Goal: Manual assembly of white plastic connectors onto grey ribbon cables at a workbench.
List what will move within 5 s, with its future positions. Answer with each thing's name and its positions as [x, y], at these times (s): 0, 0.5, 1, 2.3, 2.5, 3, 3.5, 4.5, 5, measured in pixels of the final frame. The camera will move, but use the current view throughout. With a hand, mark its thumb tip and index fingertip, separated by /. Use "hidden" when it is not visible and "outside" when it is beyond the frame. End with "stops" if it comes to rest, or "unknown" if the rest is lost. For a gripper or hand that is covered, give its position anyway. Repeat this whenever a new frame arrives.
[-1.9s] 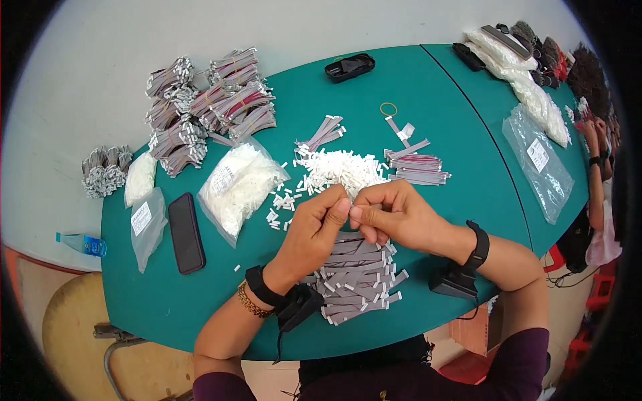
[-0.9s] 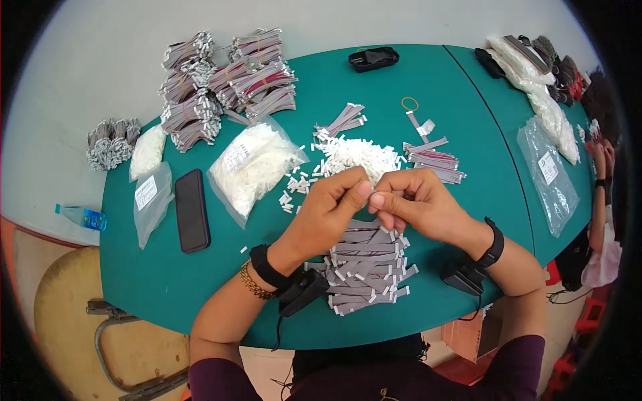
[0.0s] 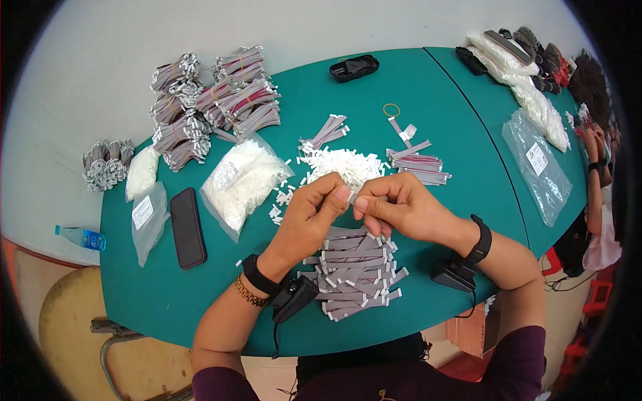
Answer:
grey ribbon cable: [355, 202] [349, 198] [353, 233] hidden hidden hidden hidden hidden hidden
grey ribbon cable: hidden hidden hidden [400, 180] [401, 180] [390, 204] [372, 219] [374, 220] [379, 211]
left hand: [347, 190]/[339, 209] [329, 180]/[322, 196] [319, 176]/[318, 186] [342, 199]/[338, 197] [345, 192]/[347, 189] [355, 202]/[356, 195] [355, 201]/[357, 197] [352, 198]/[352, 195] [352, 203]/[353, 192]
right hand: [358, 203]/[361, 222] [361, 200]/[367, 220] [365, 247]/[374, 246] [417, 180]/[415, 176] [419, 183]/[417, 177] [380, 197]/[384, 194] [366, 207]/[365, 205] [364, 205]/[359, 216] [368, 197]/[360, 215]

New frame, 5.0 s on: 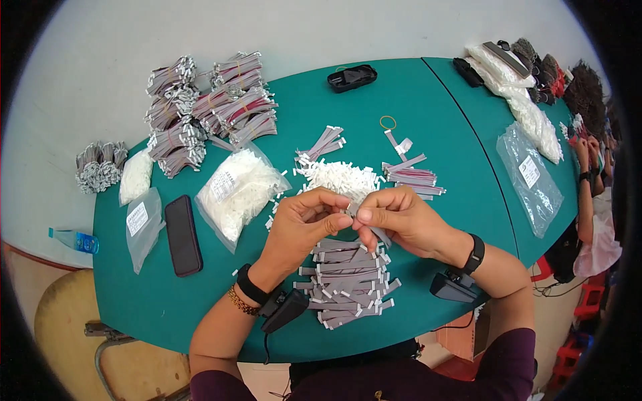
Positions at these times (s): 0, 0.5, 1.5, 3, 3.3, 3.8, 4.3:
grey ribbon cable: [374, 227] [354, 212] [357, 212] [357, 207] [358, 206] [355, 212] [354, 218]
left hand: [347, 218]/[349, 208] [348, 215]/[348, 209] [347, 213]/[349, 208] [347, 219]/[352, 211] [355, 228]/[359, 223] [337, 212]/[346, 205] [337, 212]/[349, 206]

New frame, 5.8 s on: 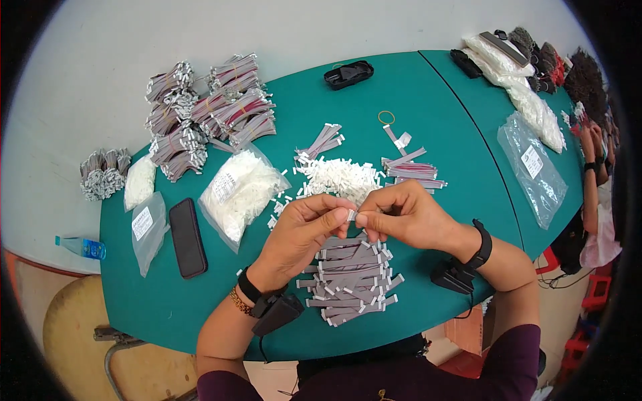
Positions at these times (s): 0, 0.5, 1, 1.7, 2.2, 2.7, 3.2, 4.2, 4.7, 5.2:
small white plastic connector: [350, 216] [353, 215] [353, 213] [351, 216] [350, 216] [350, 217] [349, 216] [349, 214] [344, 209] [340, 204]
left hand: [341, 214]/[352, 207] [347, 215]/[352, 207] [347, 214]/[350, 206] [349, 210]/[344, 225] [351, 215]/[345, 232] stops
right hand: [361, 222]/[360, 231] [361, 222]/[363, 233] [359, 219]/[361, 231] [358, 221]/[363, 234] [356, 224]/[362, 239] [355, 225]/[357, 238] [354, 228]/[359, 241] [360, 215]/[359, 225] [358, 221]/[359, 226] [361, 206]/[363, 218]

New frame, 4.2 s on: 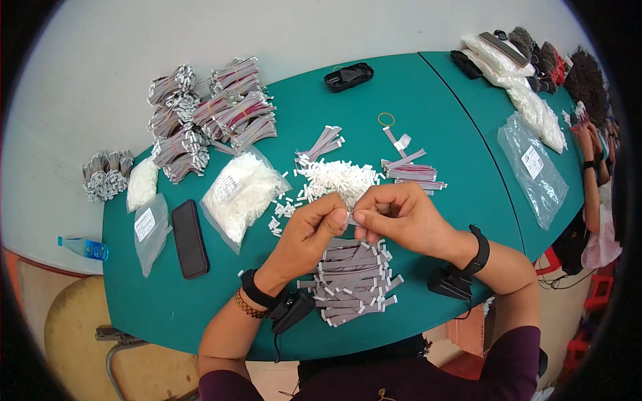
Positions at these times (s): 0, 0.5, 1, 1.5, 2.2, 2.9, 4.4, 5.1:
grey ribbon cable: [352, 218] [354, 218] [353, 209] [349, 202] [368, 202] [360, 227] [354, 219] [361, 219]
small white plastic connector: [348, 216] [344, 210] [339, 205] [348, 190] [362, 166] hidden hidden hidden
right hand: [359, 216]/[359, 226] [358, 222]/[358, 227] [361, 208]/[363, 220] [361, 200]/[363, 208] [364, 197]/[361, 208] [355, 222]/[351, 228] [354, 221]/[350, 228] [360, 214]/[357, 224]

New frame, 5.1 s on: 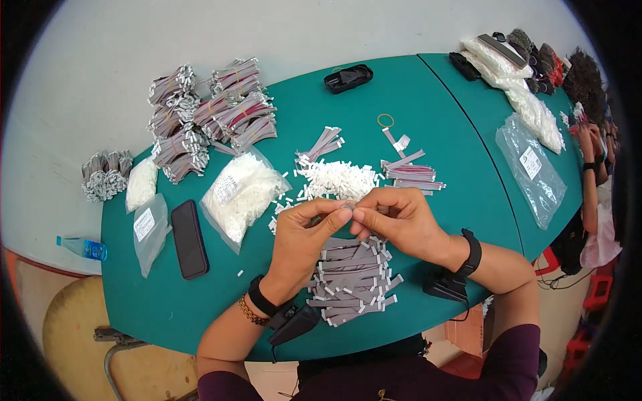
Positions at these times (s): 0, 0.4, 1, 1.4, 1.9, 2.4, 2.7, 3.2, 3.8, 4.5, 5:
grey ribbon cable: [361, 219] [369, 225] [368, 226] [367, 227] [365, 230] [365, 230] [364, 230] [354, 211] [352, 206] [353, 205] [354, 211]

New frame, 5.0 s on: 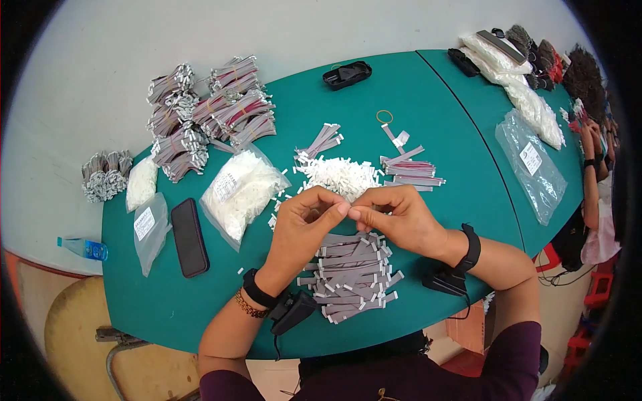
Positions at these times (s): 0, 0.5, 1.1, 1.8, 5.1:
grey ribbon cable: [353, 208] [359, 195] [357, 198] [354, 201] [353, 212]
small white plastic connector: hidden hidden hidden [334, 204] [346, 211]
left hand: [345, 206]/[344, 207] [294, 195]/[297, 180] [312, 206]/[321, 186] [331, 209]/[328, 201] [338, 209]/[347, 201]
right hand: [355, 215]/[351, 220] [360, 196]/[358, 203] unknown

